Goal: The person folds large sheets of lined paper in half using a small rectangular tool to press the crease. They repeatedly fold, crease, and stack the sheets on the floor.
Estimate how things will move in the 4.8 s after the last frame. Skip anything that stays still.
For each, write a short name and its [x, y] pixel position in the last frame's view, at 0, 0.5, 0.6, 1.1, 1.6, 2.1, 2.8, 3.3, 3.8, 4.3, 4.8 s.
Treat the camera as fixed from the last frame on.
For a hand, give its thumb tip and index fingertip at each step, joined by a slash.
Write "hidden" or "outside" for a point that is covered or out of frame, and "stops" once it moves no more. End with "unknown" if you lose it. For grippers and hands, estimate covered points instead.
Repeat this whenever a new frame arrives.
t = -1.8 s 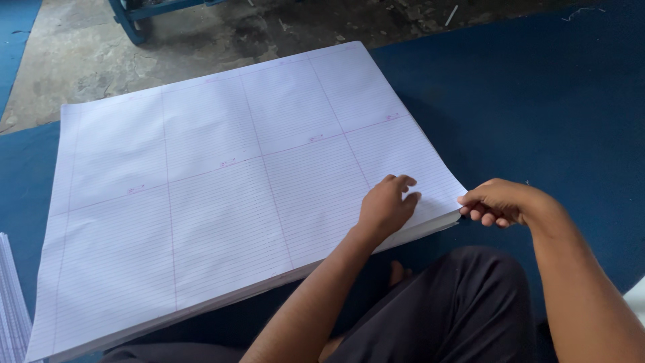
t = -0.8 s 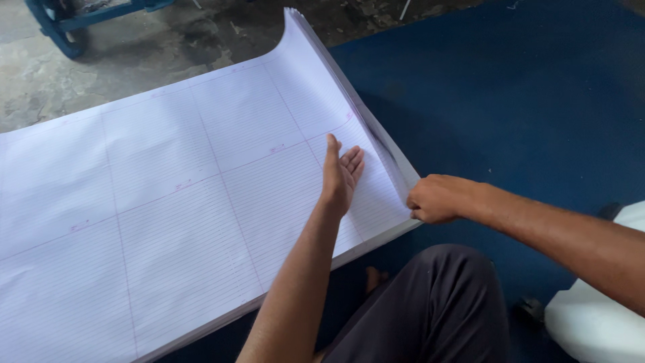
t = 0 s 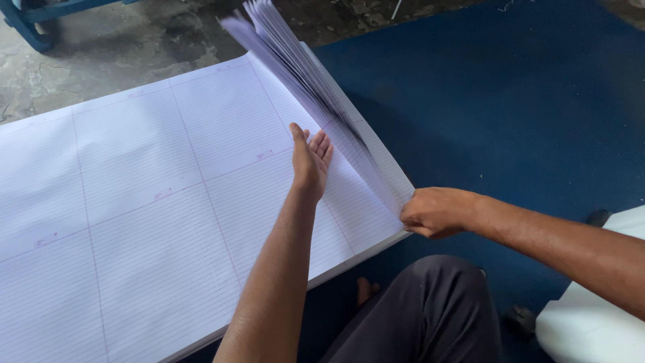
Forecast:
left hand: [294, 129]/[306, 133] [337, 125]/[309, 125] [339, 125]/[311, 124] [336, 128]/[311, 124] [338, 131]/[307, 121] [345, 131]/[336, 126] [348, 135]/[336, 127] [345, 144]/[314, 114] [350, 132]/[341, 127] [343, 136]/[343, 140] [343, 133]/[335, 130]
right hand: [409, 230]/[423, 228] [408, 235]/[424, 234] [410, 234]/[427, 234] [409, 234]/[428, 235] [409, 234]/[427, 233] [410, 234]/[428, 234] [412, 234]/[429, 235] [412, 234]/[429, 234] [411, 235]/[427, 235] [413, 233]/[429, 230] [375, 151]/[382, 162]

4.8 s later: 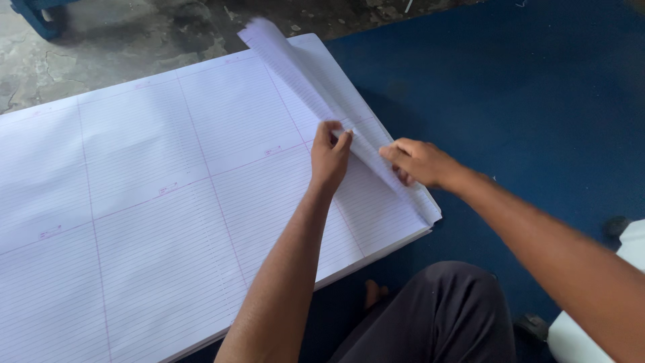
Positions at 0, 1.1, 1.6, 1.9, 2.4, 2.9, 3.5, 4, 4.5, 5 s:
bunch of large lined paper sheets: [209, 194] [200, 189] [203, 189] [204, 190] [203, 191] [165, 208] [177, 202] stops
left hand: [351, 129]/[342, 126] [387, 250]/[384, 182] [390, 248]/[380, 188] [403, 229]/[381, 186] [343, 124]/[345, 140] [290, 118]/[287, 127] [198, 174]/[190, 180] [120, 211]/[112, 216] [86, 228]/[77, 233] [63, 238]/[53, 243]
right hand: [382, 149]/[390, 160] [383, 140]/[389, 135] [387, 139]/[394, 131] [394, 143]/[396, 154] [370, 134]/[379, 141] [295, 156]/[304, 158] [271, 166]/[277, 138] [255, 166]/[267, 131] [240, 173]/[253, 131] [237, 179]/[248, 134]

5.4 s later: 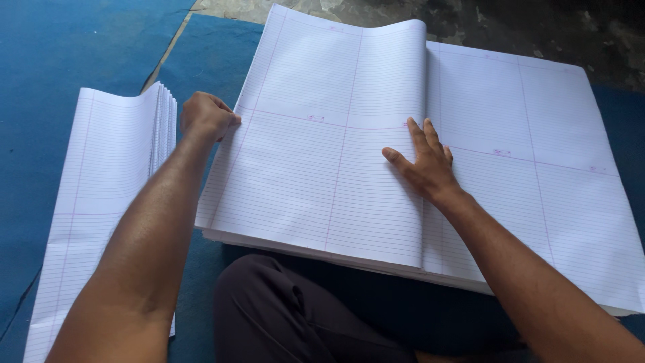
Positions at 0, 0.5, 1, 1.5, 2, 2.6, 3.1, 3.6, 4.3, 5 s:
bunch of large lined paper sheets: [324, 141] [325, 142] [324, 143] [327, 143] [325, 142] [306, 135] [288, 134] [280, 131] [286, 131] [298, 134]
dark brown rectangular creasing tool: hidden hidden hidden hidden hidden hidden hidden hidden [598, 256] [465, 151]
left hand: [239, 120]/[232, 120] [240, 118]/[232, 119] [239, 120]/[234, 121] [240, 121]/[233, 120] [289, 150]/[258, 128] [289, 146]/[300, 117] [295, 164]/[295, 110] [286, 163]/[296, 115] [294, 163]/[305, 116] [308, 162]/[319, 117]
right hand: [385, 153]/[411, 122] [386, 152]/[411, 123] [404, 141]/[423, 119] [401, 145]/[425, 120] [388, 147]/[405, 123] [480, 162]/[496, 149] [585, 219]/[588, 208] [573, 260]/[568, 260] [594, 263]/[607, 259] [466, 164]/[459, 149]

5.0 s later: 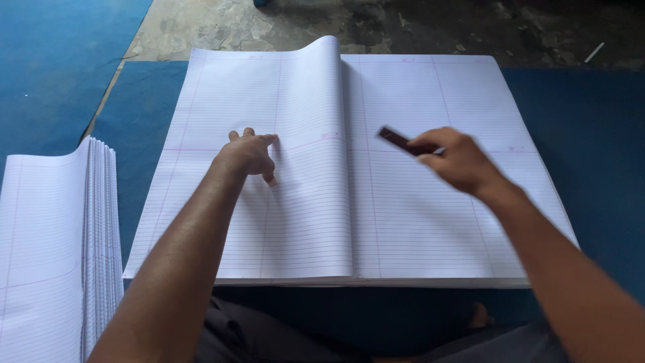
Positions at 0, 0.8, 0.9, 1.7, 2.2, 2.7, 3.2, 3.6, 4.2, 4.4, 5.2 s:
bunch of large lined paper sheets: [257, 159] [260, 158] [261, 159] [266, 166] [269, 173] [270, 179] [274, 183] [270, 176] [268, 164] [268, 162] [266, 153]
dark brown rectangular creasing tool: [415, 148] [355, 205] [354, 204] [357, 131] [362, 99] [363, 79] [366, 73] [365, 87] [362, 133] [362, 142] [362, 225]
left hand: [270, 185]/[276, 139] [276, 185]/[281, 139] [276, 186]/[280, 140] [280, 195]/[284, 146] [281, 205]/[283, 152] [283, 212]/[283, 159] [286, 214]/[287, 160] [284, 205]/[286, 153] [283, 191]/[282, 141] [282, 188]/[280, 142] [280, 181]/[274, 139]
right hand: [418, 161]/[410, 147] [363, 216]/[345, 212] [363, 214]/[346, 211] [367, 149]/[350, 136] [364, 111]/[360, 104] [364, 87]/[361, 84] [371, 86]/[364, 74] [375, 105]/[364, 89] [374, 143]/[356, 127] [380, 155]/[359, 141] [376, 222]/[356, 222]

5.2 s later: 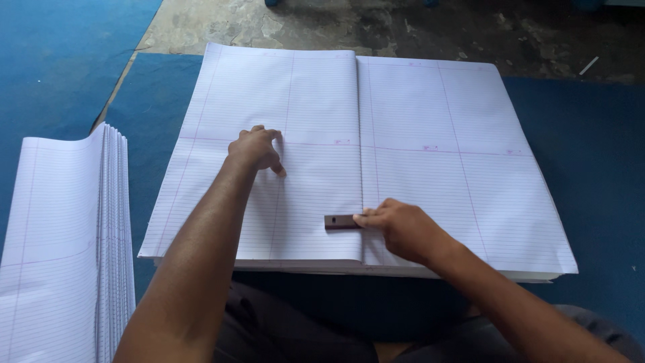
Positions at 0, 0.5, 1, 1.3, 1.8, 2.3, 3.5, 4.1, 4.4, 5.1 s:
bunch of large lined paper sheets: [270, 149] [271, 150] [272, 149] [272, 149] [274, 150] [277, 151] [310, 155] [343, 156] [307, 157] [296, 156]
dark brown rectangular creasing tool: [363, 221] [364, 252] [379, 241] [453, 172] [492, 175] [497, 177] stops
left hand: [283, 177]/[278, 136] [282, 176]/[276, 134] [284, 175]/[277, 134] [284, 174]/[276, 134] [286, 175]/[277, 135] [290, 176]/[273, 139] [241, 156]/[233, 161] [268, 152]/[263, 151] [270, 151]/[268, 152] [278, 153]/[278, 151]
right hand: [376, 220]/[355, 219] [391, 253]/[358, 249] [399, 243]/[379, 239] [461, 189]/[452, 171] [494, 191]/[492, 176] [389, 157]/[393, 158] [409, 142]/[409, 148] [445, 144]/[444, 148] [394, 135]/[410, 127] [369, 165]/[382, 125]

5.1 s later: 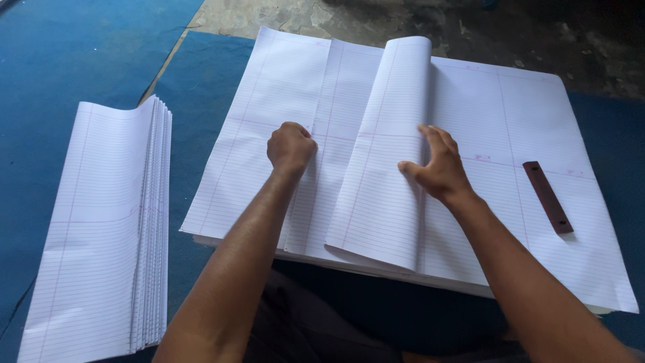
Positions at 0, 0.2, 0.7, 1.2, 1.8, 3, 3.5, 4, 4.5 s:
bunch of large lined paper sheets: [328, 149] [325, 149] [322, 147] [322, 146] [323, 146] [317, 148] [310, 146] [303, 141] [302, 143]
dark brown rectangular creasing tool: [547, 197] [547, 197] [547, 197] [547, 197] [547, 197] [547, 197] [547, 197] [541, 196] [476, 171]
left hand: [309, 144]/[309, 142] [315, 145]/[311, 142] [312, 144]/[311, 140] [321, 142]/[314, 141] [320, 141]/[314, 141] [312, 138]/[323, 132] [341, 165]/[317, 142] [334, 165]/[337, 126] [331, 167]/[347, 134]
right hand: [401, 167]/[419, 128] [390, 168]/[419, 131] [365, 171]/[392, 129] [360, 173]/[388, 131] [359, 173]/[394, 131] [356, 176]/[384, 132] [451, 157]/[467, 132] [515, 194]/[532, 182] [471, 183]/[467, 151]

